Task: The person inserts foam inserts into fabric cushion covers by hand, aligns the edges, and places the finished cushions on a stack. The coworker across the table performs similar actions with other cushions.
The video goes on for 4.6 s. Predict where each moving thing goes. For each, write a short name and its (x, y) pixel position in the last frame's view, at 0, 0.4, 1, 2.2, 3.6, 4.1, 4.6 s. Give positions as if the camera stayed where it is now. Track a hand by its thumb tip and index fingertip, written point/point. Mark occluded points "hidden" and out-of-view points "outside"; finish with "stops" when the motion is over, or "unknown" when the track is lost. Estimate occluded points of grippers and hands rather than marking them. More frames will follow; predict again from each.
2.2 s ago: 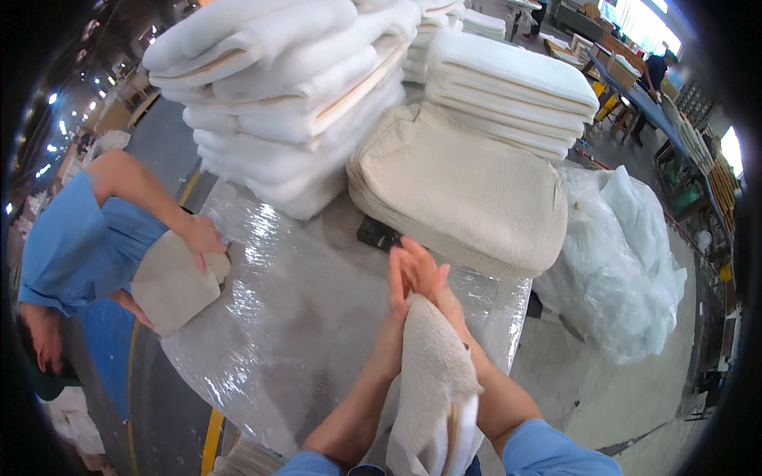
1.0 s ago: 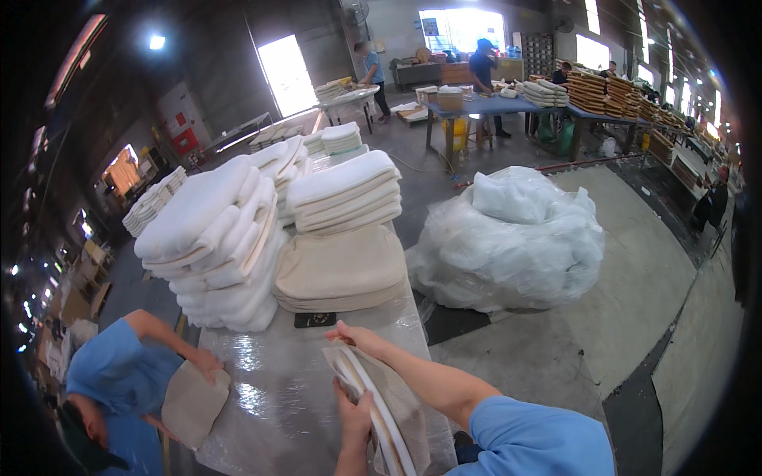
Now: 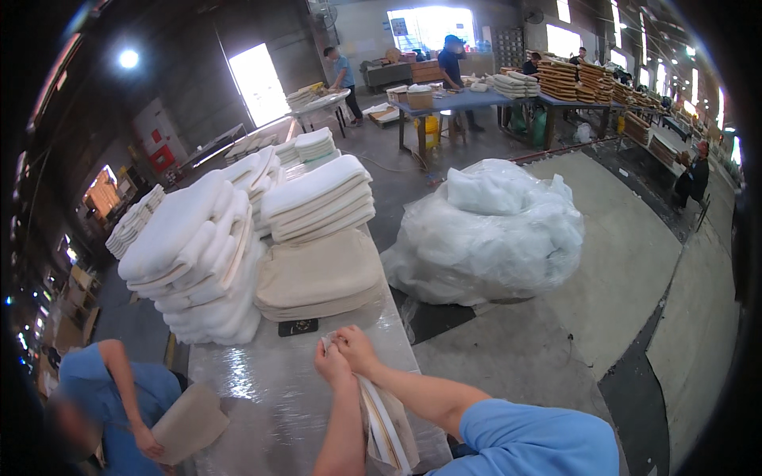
beige cushion cover with white foam insert: (381, 419) (381, 406) (380, 417) (376, 408) (369, 412) stops
left hand: (331, 342)/(330, 334) (335, 383)/(348, 380) (331, 365)/(336, 351) (323, 353)/(327, 346) (314, 352)/(312, 351) (311, 340)/(304, 337) (314, 354)/(311, 351)
right hand: (334, 337)/(336, 336) (345, 337)/(346, 331) (336, 342)/(335, 337) (328, 341)/(327, 336) (321, 350)/(314, 341) (323, 356)/(313, 327) (319, 356)/(306, 344)

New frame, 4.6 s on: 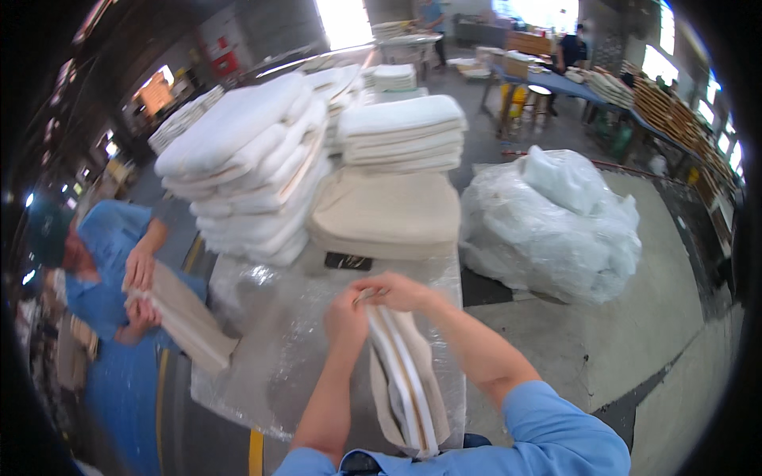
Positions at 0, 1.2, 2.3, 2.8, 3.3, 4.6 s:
beige cushion cover with white foam insert: (402, 375) (399, 370) (396, 359) (397, 366) (413, 359) (394, 336)
left hand: (360, 302)/(357, 297) (385, 242)/(403, 249) (420, 270)/(431, 273) (383, 263)/(399, 257) (390, 308)/(408, 311) (352, 270)/(377, 275)
right hand: (364, 304)/(351, 287) (363, 304)/(358, 306) (373, 303)/(368, 305) (379, 312)/(375, 313) (404, 310)/(399, 319) (391, 305)/(385, 312)

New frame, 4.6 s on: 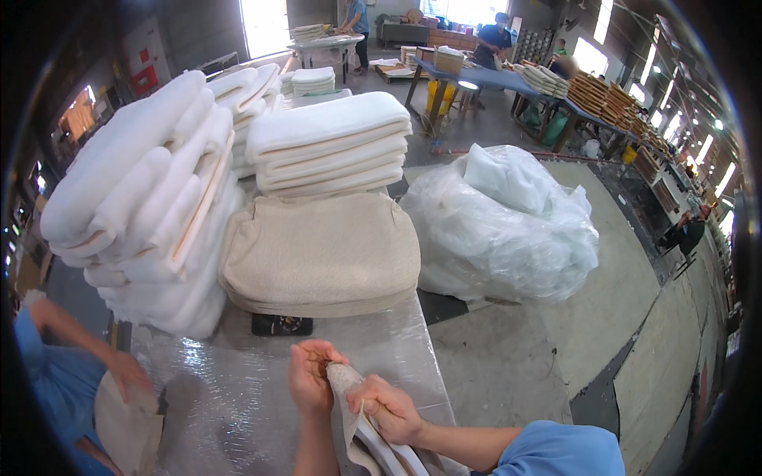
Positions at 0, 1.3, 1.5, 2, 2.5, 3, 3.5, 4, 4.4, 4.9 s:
beige cushion cover with white foam insert: (375, 434) (393, 444) (378, 440) (382, 441) (389, 441) (385, 436) (380, 429) (379, 431) (385, 436) (387, 444)
left hand: (294, 350)/(328, 350) (325, 346)/(352, 354) (293, 344)/(310, 326) (312, 341)/(317, 321) (363, 396)/(320, 347) (345, 392)/(326, 355) (324, 368)/(322, 356) (328, 377)/(325, 374) (321, 377)/(316, 373) (362, 289)/(386, 294)
right hand: (363, 403)/(356, 409) (381, 384)/(362, 386) (381, 299)/(348, 305) (339, 320)/(313, 310) (346, 359)/(336, 344) (346, 359)/(347, 363) (341, 363)/(336, 361) (336, 370)/(332, 366) (328, 374)/(316, 368) (333, 374)/(327, 374)

